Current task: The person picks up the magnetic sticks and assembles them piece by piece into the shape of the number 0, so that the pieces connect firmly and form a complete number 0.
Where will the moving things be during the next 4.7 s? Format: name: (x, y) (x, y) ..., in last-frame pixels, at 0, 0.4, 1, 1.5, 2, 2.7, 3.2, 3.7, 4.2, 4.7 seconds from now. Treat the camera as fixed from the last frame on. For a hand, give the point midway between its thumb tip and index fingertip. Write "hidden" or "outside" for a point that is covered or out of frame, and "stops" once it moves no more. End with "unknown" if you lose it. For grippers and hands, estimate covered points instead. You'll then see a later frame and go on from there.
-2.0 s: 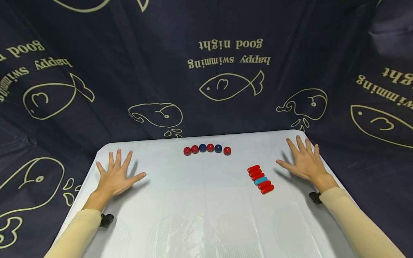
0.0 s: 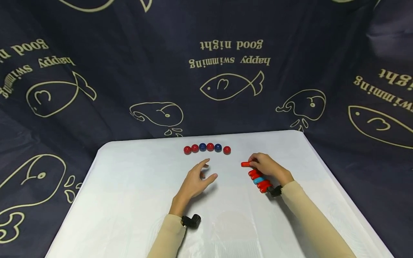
red magnetic stick: (247, 164) (233, 163) (210, 172) stops
red magnetic ball: (226, 150) (226, 150) (226, 150) (226, 150) (226, 150) (226, 150) (226, 150) (227, 150) (226, 160) (221, 167)
left hand: (214, 168) (210, 170) (206, 172) stops
right hand: (251, 164) (237, 162) (214, 172) (211, 174) (211, 174) (216, 163) (229, 148) (227, 149) (226, 159) (220, 167)

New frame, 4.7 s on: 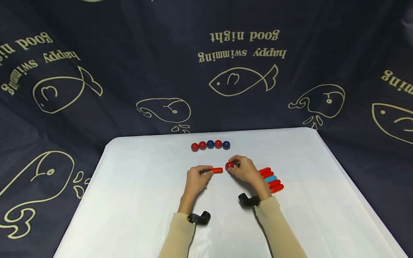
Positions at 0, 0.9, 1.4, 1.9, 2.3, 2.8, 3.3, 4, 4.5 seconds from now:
red magnetic ball: (195, 147) (195, 147) (195, 147) (194, 148) (195, 157) (201, 166) stops
left hand: (213, 170) (207, 165) (190, 145) (194, 146) (195, 157) (202, 167) stops
right hand: (229, 166) (226, 168) (225, 167) (225, 167) (224, 166) (223, 167) (223, 166) (266, 165) (260, 163)

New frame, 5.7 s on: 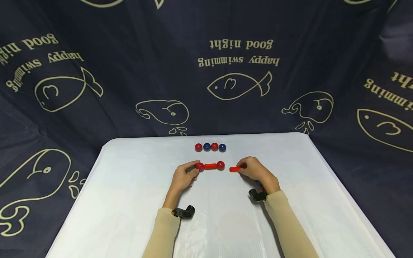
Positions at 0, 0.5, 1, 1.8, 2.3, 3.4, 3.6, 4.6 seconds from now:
red magnetic stick: (236, 169) (229, 163) (210, 169) (204, 171) (202, 173) stops
right hand: (239, 170) (231, 164) (213, 171) (206, 175) (203, 178) (200, 177) (200, 177) (223, 145)

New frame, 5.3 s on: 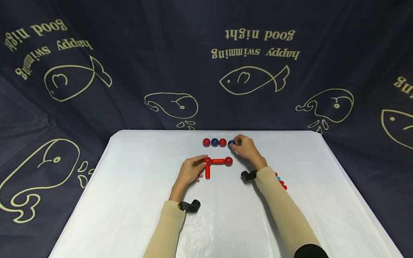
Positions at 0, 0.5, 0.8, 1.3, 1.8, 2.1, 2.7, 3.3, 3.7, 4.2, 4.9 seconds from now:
red magnetic stick: (208, 172) (208, 172) (208, 172) (208, 172) (208, 172) (208, 172) (209, 169) (209, 166) (210, 165) stops
dark blue magnetic ball: (232, 144) (231, 148) (225, 155) (216, 173) (212, 181) (210, 182) (210, 180) (210, 177) (211, 174) stops
left hand: (207, 160) (207, 161) (207, 160) (207, 161) (207, 161) (207, 161) (207, 160) (207, 163) (208, 174) stops
right hand: (233, 144) (231, 148) (226, 155) (216, 173) (211, 183) (209, 183) (209, 181) (210, 179) (211, 177) (214, 174) (265, 170)

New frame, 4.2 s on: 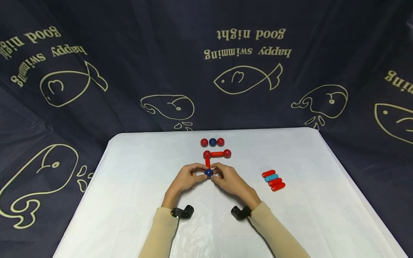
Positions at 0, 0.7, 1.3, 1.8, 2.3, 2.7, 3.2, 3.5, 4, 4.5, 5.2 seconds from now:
red magnetic stick: (268, 173) (268, 173) (266, 173) (264, 172) (260, 172) (257, 171) (248, 169) (238, 169) (226, 169) (222, 173) (219, 175)
right hand: (211, 173) (262, 168) (266, 168) (265, 169) (261, 172) (258, 172) (248, 170) (238, 170) (226, 172) (220, 175) (220, 177)

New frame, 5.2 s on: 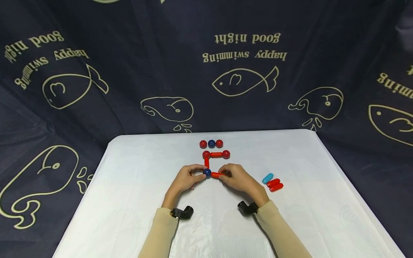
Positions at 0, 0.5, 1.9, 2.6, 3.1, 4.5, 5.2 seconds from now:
red magnetic stick: (217, 176) (216, 180) (207, 183) stops
right hand: (219, 177) (220, 183) (209, 190) (214, 161) (218, 144) (222, 142) (224, 144)

